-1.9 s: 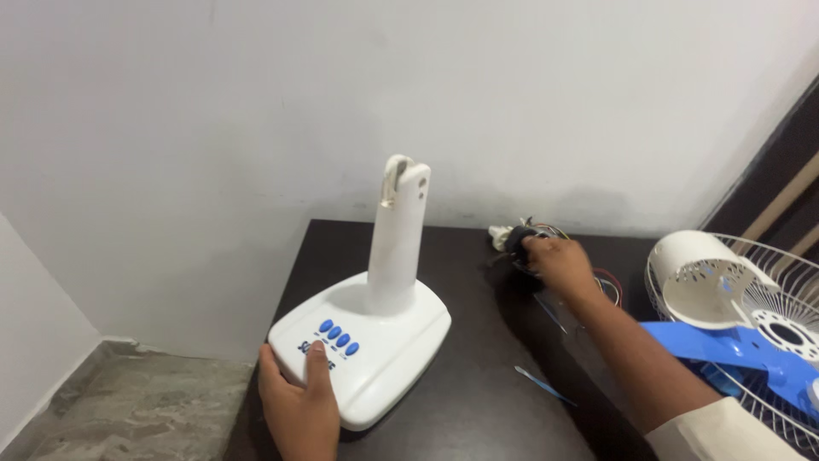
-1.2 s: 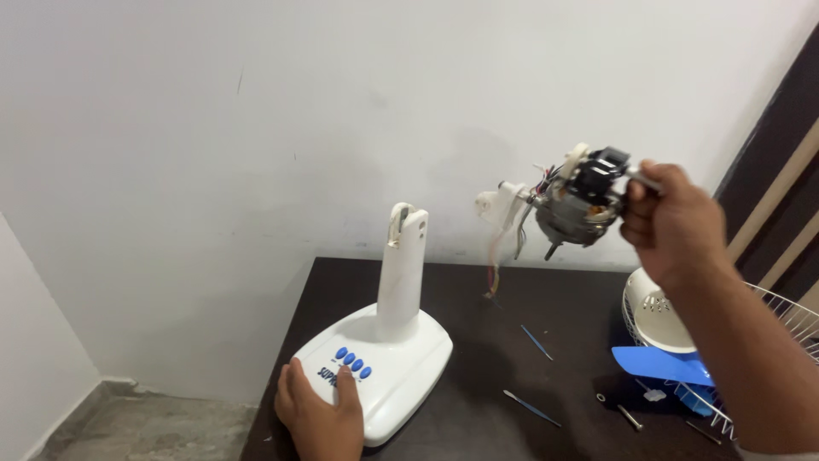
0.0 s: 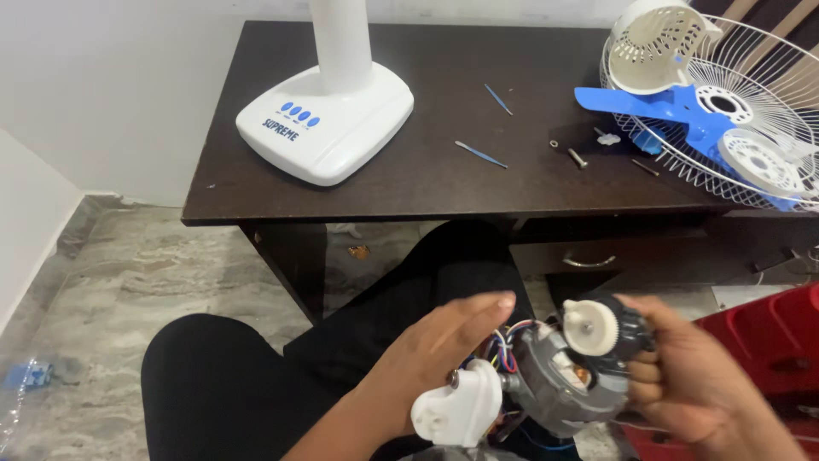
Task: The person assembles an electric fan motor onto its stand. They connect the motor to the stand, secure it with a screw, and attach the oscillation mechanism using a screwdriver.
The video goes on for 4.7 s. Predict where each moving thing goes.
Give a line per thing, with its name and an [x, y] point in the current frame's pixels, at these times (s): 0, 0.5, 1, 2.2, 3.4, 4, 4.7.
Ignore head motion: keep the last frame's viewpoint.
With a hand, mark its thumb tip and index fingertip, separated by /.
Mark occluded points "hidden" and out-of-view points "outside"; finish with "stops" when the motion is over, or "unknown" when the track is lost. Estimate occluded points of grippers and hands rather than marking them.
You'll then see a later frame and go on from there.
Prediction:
fan motor assembly with white bracket and wires: [563, 376] [509, 402] [499, 372] [494, 372] [492, 375] [494, 405] [500, 407]
left hand: [491, 391]/[498, 307] [440, 443]/[482, 350] [449, 391]/[465, 346] [446, 370]/[454, 348] [471, 354]/[469, 342] [491, 390]/[484, 382] [502, 399]/[497, 382]
right hand: [620, 304]/[634, 337] [549, 346]/[554, 373] [564, 337]/[577, 334] [466, 445]/[461, 426] [487, 339]/[490, 300] [506, 386]/[499, 341] [519, 373]/[511, 340]

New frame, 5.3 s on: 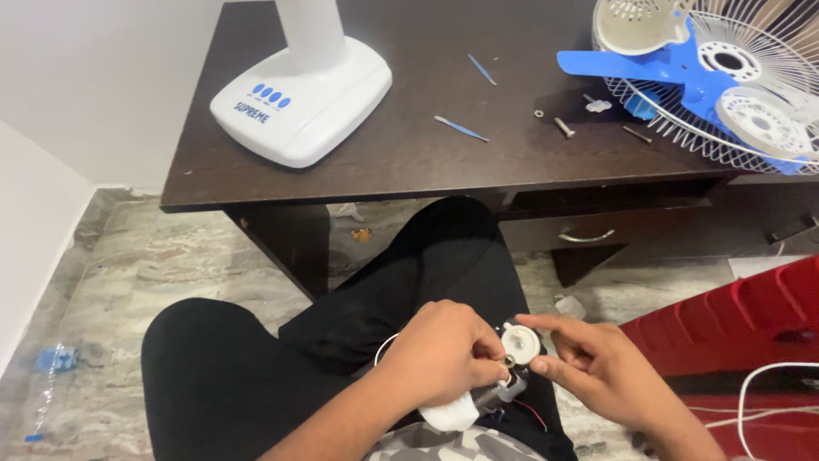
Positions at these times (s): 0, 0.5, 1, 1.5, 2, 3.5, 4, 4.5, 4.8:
fan motor assembly with white bracket and wires: [496, 378] [497, 375] [502, 382] [505, 383] [510, 386] [522, 386] [511, 379] [505, 370] [500, 368]
left hand: [500, 380]/[496, 367] [507, 374]/[505, 361] [518, 380]/[512, 368] [518, 372]/[518, 357] [525, 380]/[517, 361] [534, 396]/[517, 356] [527, 396]/[515, 331] [522, 376]/[517, 350] [520, 373]/[518, 350]
right hand: [534, 369]/[520, 317] [522, 381]/[539, 334] [523, 371]/[550, 347] [533, 384]/[530, 327] [544, 390]/[535, 333] [533, 391]/[559, 364] [534, 397]/[559, 360] [518, 419]/[502, 378] [506, 406]/[491, 378]

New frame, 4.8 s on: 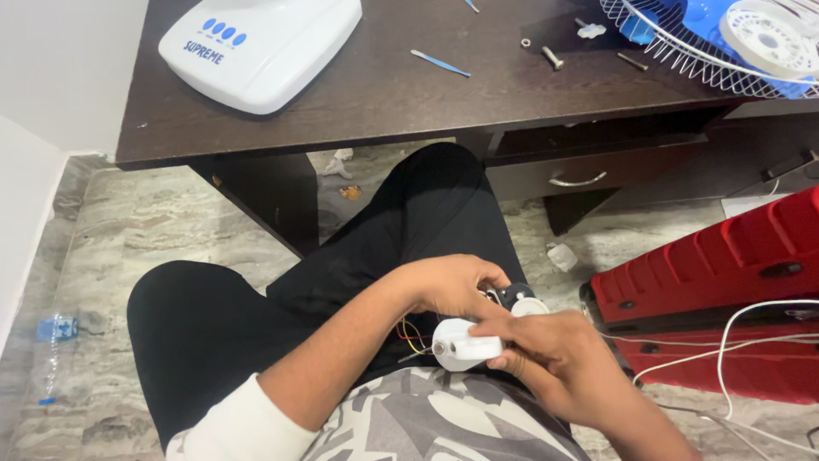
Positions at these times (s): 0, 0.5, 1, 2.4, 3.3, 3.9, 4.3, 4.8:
fan motor assembly with white bracket and wires: [486, 323] [497, 329] [487, 321] [462, 311] stops
left hand: [507, 327]/[505, 305] [516, 335]/[506, 307] [506, 314]/[487, 287] [474, 292]/[455, 243] [454, 262]/[465, 244] [455, 288]/[467, 246] [488, 306]/[463, 242] [490, 311]/[472, 260]
right hand: [492, 360]/[476, 333] [480, 388]/[504, 356] [492, 380]/[504, 338] [508, 376]/[531, 313] [505, 289]/[505, 292] [500, 297]/[497, 285] [507, 294]/[506, 286] [533, 327]/[520, 307]

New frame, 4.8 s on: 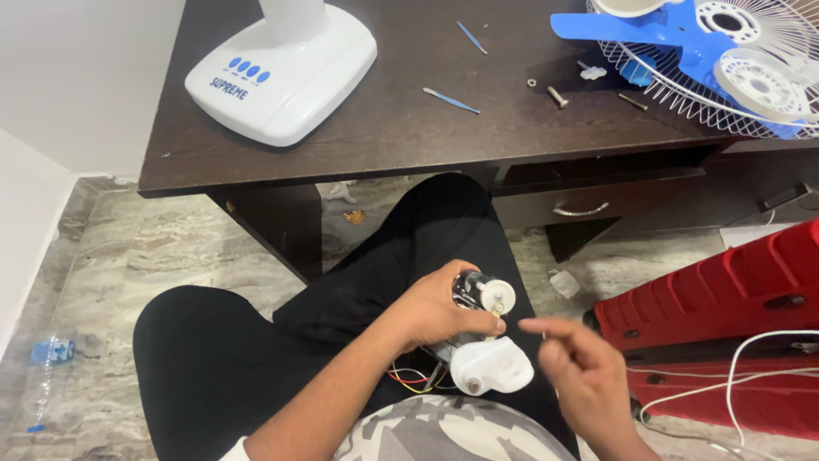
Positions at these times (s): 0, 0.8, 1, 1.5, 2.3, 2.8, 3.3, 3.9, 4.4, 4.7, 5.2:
left hand: [500, 330]/[480, 280] [496, 320]/[486, 281] [495, 318]/[486, 280] [491, 312]/[486, 281] [490, 311]/[466, 270] [487, 310]/[458, 268] [492, 315]/[454, 264] [491, 327]/[452, 260] [494, 326]/[452, 261] stops
right hand: [542, 346]/[528, 326] [514, 345]/[495, 329] [513, 344]/[491, 338] [499, 337]/[472, 320] [585, 317]/[570, 305] [520, 304]/[501, 295] [513, 307]/[504, 307] [506, 313]/[507, 300] [504, 317]/[510, 302] [507, 320]/[512, 305] [513, 320]/[511, 303]

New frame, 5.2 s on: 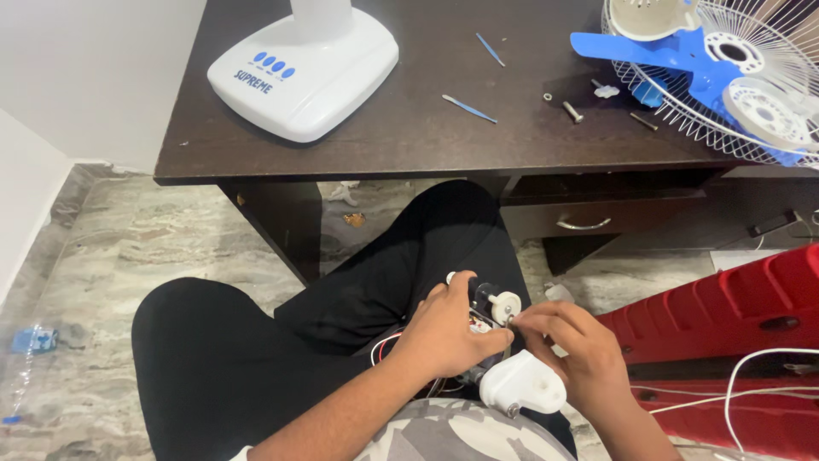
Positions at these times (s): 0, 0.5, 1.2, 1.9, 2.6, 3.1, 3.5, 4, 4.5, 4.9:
fan motor assembly with white bracket and wires: [484, 337] [486, 338] [488, 336] [492, 334] [494, 325] [456, 314] [432, 317] [430, 316] [426, 312] [430, 309]
thin blue screwdriver with a wide silver tip: [470, 109] [470, 109] [470, 109] [470, 109] [470, 109] [470, 109] [470, 109] [494, 116] [492, 147] [473, 281]
left hand: [508, 341]/[466, 275] [509, 339]/[466, 275] [513, 342]/[469, 276] [517, 354]/[472, 282] [514, 338]/[469, 285] [478, 307]/[473, 283] [451, 291]/[438, 277] [451, 319]/[395, 273] [445, 311]/[397, 277] [440, 310]/[399, 268]
right hand: [524, 335]/[523, 319] [534, 351]/[530, 341] [523, 339]/[525, 319] [535, 343]/[534, 328] [531, 315]/[533, 329] [488, 163]/[499, 114] [491, 183]/[506, 122] [494, 179]/[501, 141] [492, 173]/[504, 157] [491, 294]/[485, 287]

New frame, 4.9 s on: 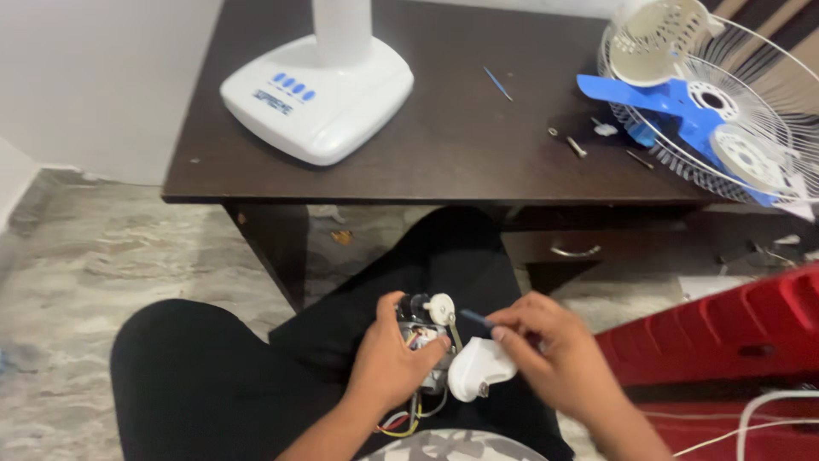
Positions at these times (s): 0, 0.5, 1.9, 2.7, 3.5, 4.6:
fan motor assembly with white bracket and wires: [431, 343] [433, 351] [437, 357] [442, 357] stops
thin blue screwdriver with a wide silver tip: [480, 319] [481, 343] [485, 347] [491, 350] [488, 340] [487, 342]
left hand: [443, 345]/[399, 299] [446, 356]/[410, 293] [451, 361]/[418, 294] [454, 372]/[429, 297] [460, 376]/[427, 292] [461, 374]/[428, 294]
right hand: [497, 333]/[491, 324] [501, 362]/[495, 349] [506, 370]/[495, 350] [509, 346]/[503, 346] [501, 343]/[505, 349] [502, 358]/[500, 341]

